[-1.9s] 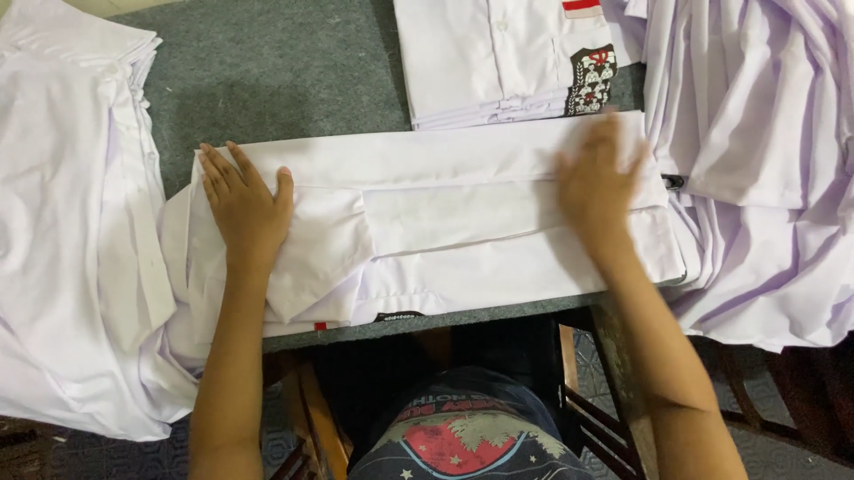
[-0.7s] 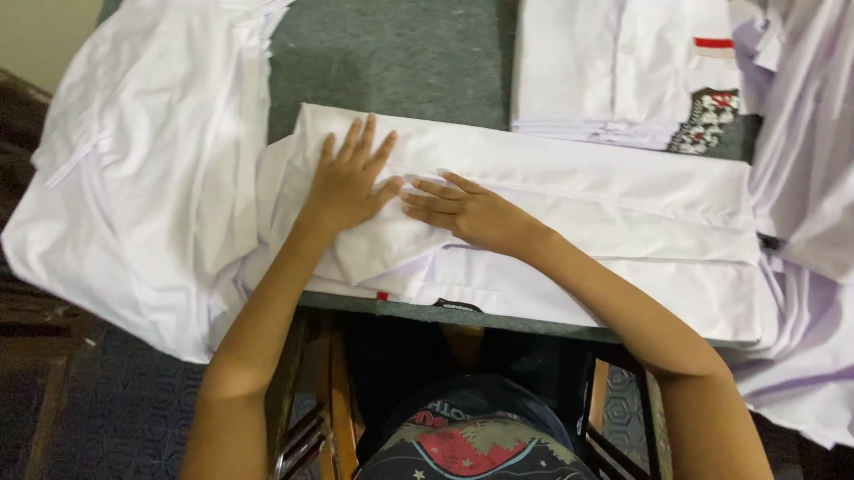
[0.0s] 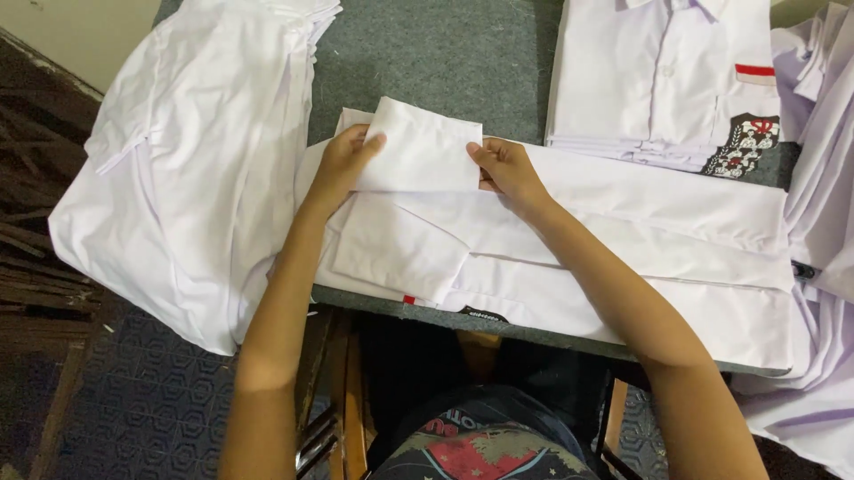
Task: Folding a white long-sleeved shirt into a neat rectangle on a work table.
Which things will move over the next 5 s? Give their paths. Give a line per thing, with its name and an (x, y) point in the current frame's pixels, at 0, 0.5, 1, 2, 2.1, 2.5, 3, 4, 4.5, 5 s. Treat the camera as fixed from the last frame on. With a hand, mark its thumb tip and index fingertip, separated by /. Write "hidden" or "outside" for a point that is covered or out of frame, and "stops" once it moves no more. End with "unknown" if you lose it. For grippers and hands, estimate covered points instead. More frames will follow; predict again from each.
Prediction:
left hand: (384, 134)/(385, 129) (370, 149)/(364, 142) (371, 152)/(364, 131) (424, 175)/(395, 136) (425, 175)/(394, 136) (424, 172)/(394, 133) (425, 184)/(400, 142) (411, 166)/(391, 129) (412, 166)/(390, 130) (457, 182)/(446, 142)
right hand: (477, 146)/(471, 154) (470, 160)/(479, 153) (472, 160)/(481, 145) (412, 129)/(413, 126) (416, 124)/(413, 123) (493, 55)/(493, 71) (374, 147)/(370, 127) (516, 194)/(515, 159) (675, 224)/(692, 194) (749, 259)/(735, 220)

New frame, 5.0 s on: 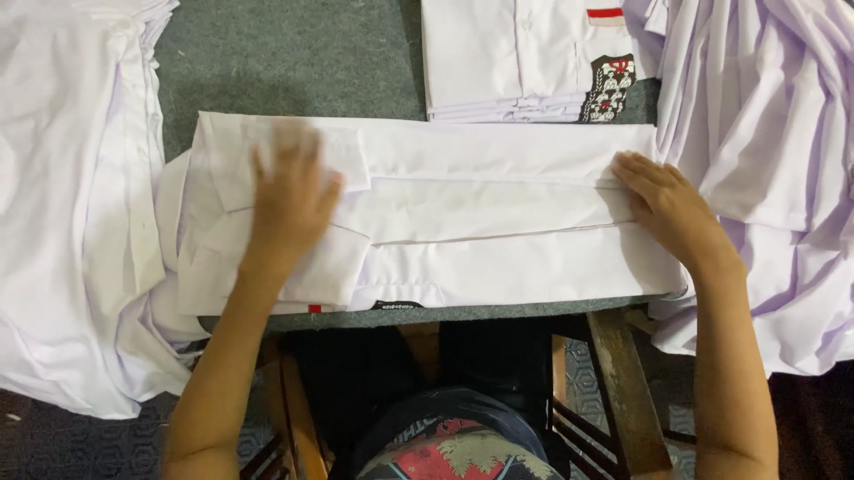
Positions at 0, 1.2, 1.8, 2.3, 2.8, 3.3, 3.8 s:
left hand: (339, 177)/(319, 136) (501, 183)/(507, 135) (500, 180)/(506, 139) (364, 239)/(369, 201) (338, 244)/(344, 212) (340, 244)/(348, 214) (405, 262)/(397, 255)
right hand: (635, 199)/(616, 165) (523, 169)/(523, 137) (597, 153)/(610, 129) (375, 234)/(371, 192) (381, 256)/(379, 214) (509, 234)/(517, 197) (574, 229)/(593, 199)

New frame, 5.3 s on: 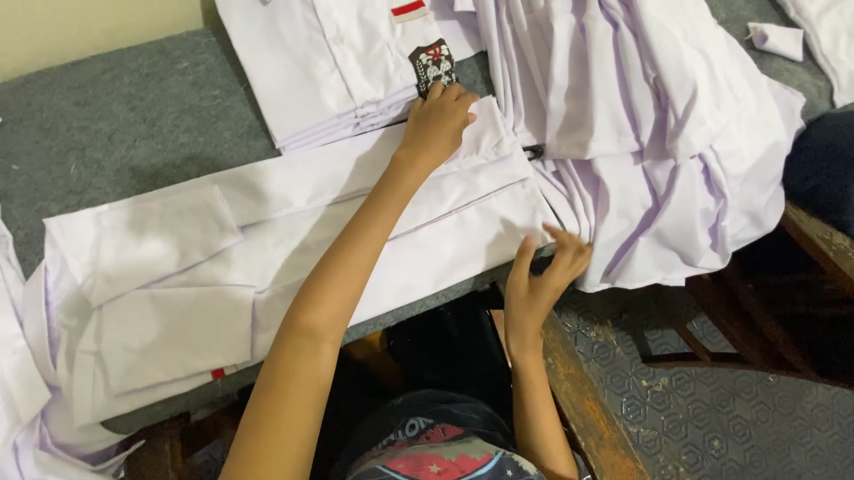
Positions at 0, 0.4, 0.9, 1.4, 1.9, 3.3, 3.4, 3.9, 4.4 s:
white collared shirt: (300, 260) (305, 254) (302, 253) (256, 261) stops
left hand: (468, 116)/(474, 100) (475, 101)/(475, 99) (481, 87)/(477, 95) (405, 82)/(387, 104) (358, 145)/(372, 130) (421, 169)/(417, 132) (429, 179)/(425, 139) (432, 193)/(416, 145) (417, 182)/(409, 136)
right hand: (531, 237)/(544, 228) (503, 256)/(546, 241) (505, 249)/(515, 262) (442, 273)/(436, 268) (423, 286)/(409, 277) (432, 267)/(397, 237) (448, 229)/(419, 204) (429, 177)/(435, 177) (421, 202)/(412, 178)

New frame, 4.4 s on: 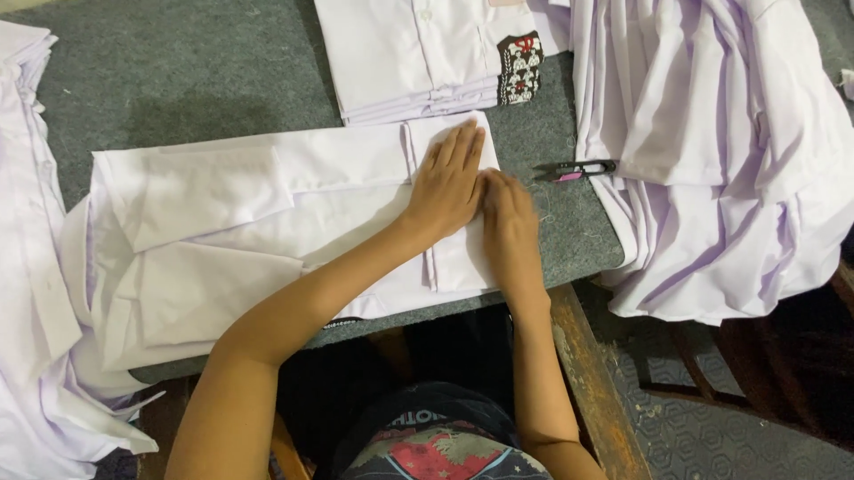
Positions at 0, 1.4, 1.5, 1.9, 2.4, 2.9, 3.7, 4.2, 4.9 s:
white collared shirt: (304, 235) (305, 236) (306, 236) (303, 235) (305, 237) (303, 235) (294, 244) (227, 248) (221, 223)
left hand: (480, 179)/(481, 130) (489, 177)/(479, 130) (474, 182)/(477, 137) (484, 176)/(485, 132) (484, 176)/(484, 134) (480, 176)/(480, 134) (431, 160)/(438, 111) (339, 192)/(317, 137) (173, 281)/(177, 232)
right hand: (488, 202)/(484, 176) (505, 120)/(489, 113) (472, 155)/(473, 130) (467, 235)/(486, 192) (424, 306)/(442, 255) (485, 292)/(481, 300) (464, 191)/(438, 169) (264, 217)/(269, 143) (97, 248)/(110, 194)

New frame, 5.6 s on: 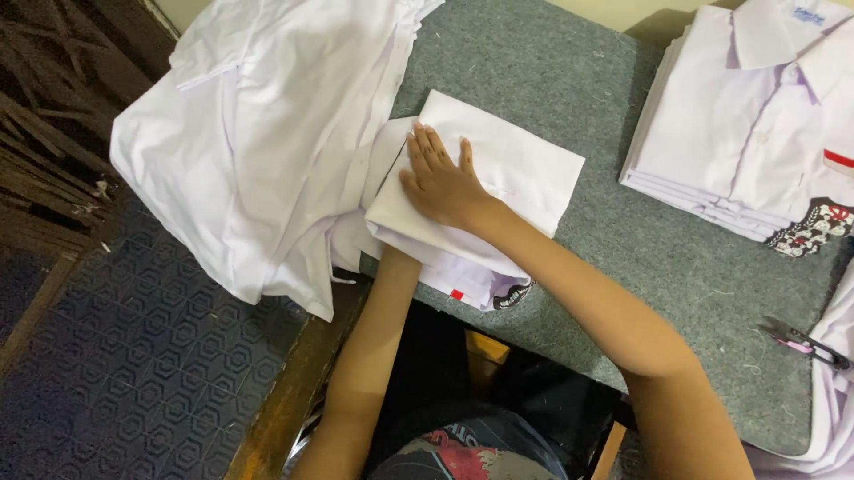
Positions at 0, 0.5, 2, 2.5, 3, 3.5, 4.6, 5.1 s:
white collared shirt: (470, 195) (469, 198) (469, 209) (467, 206) (470, 207) (466, 209) (590, 263) (598, 299)
left hand: (347, 229)/(373, 200) (364, 194)/(407, 167) (366, 247)/(360, 222) (359, 246)/(346, 220) (359, 246)/(352, 238) (356, 264)/(346, 251) (486, 215)/(479, 207) (534, 202)/(521, 200)
right hand: (405, 171)/(411, 139) (400, 170)/(409, 146) (388, 183)/(404, 147) (386, 185)/(403, 147) (390, 185)/(406, 149) (432, 150)/(430, 120) (681, 269)/(671, 289) (730, 286)/(721, 291)

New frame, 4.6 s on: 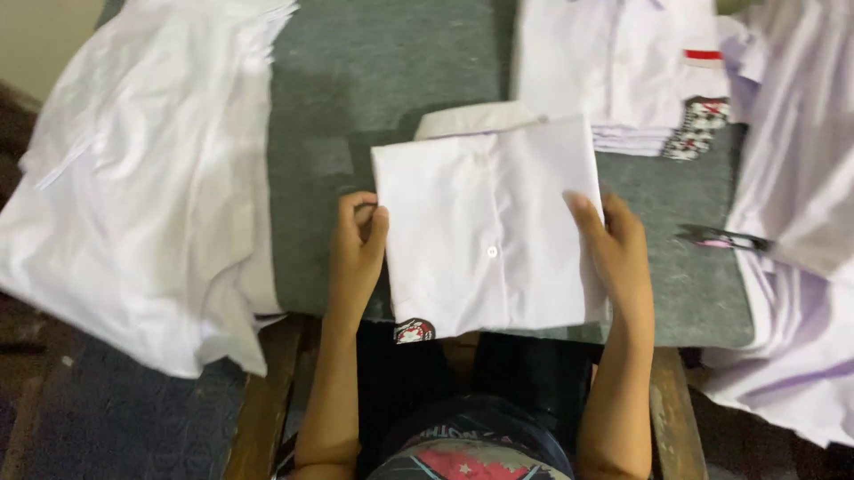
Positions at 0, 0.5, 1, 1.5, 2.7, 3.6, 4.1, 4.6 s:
white collared shirt: (488, 224) (513, 255) (507, 255) stops
left hand: (377, 210)/(373, 204) (420, 183)/(412, 184) (429, 166)/(426, 169) (436, 176)/(423, 175) (481, 214)/(472, 168) (413, 333)/(411, 317) (408, 335)/(409, 338) (410, 334)/(410, 337)
right hand: (576, 201)/(579, 222) (627, 203)/(625, 209) (607, 184)/(597, 196) (601, 187)/(601, 195) (527, 204)/(538, 160) (434, 195)/(415, 169) stops

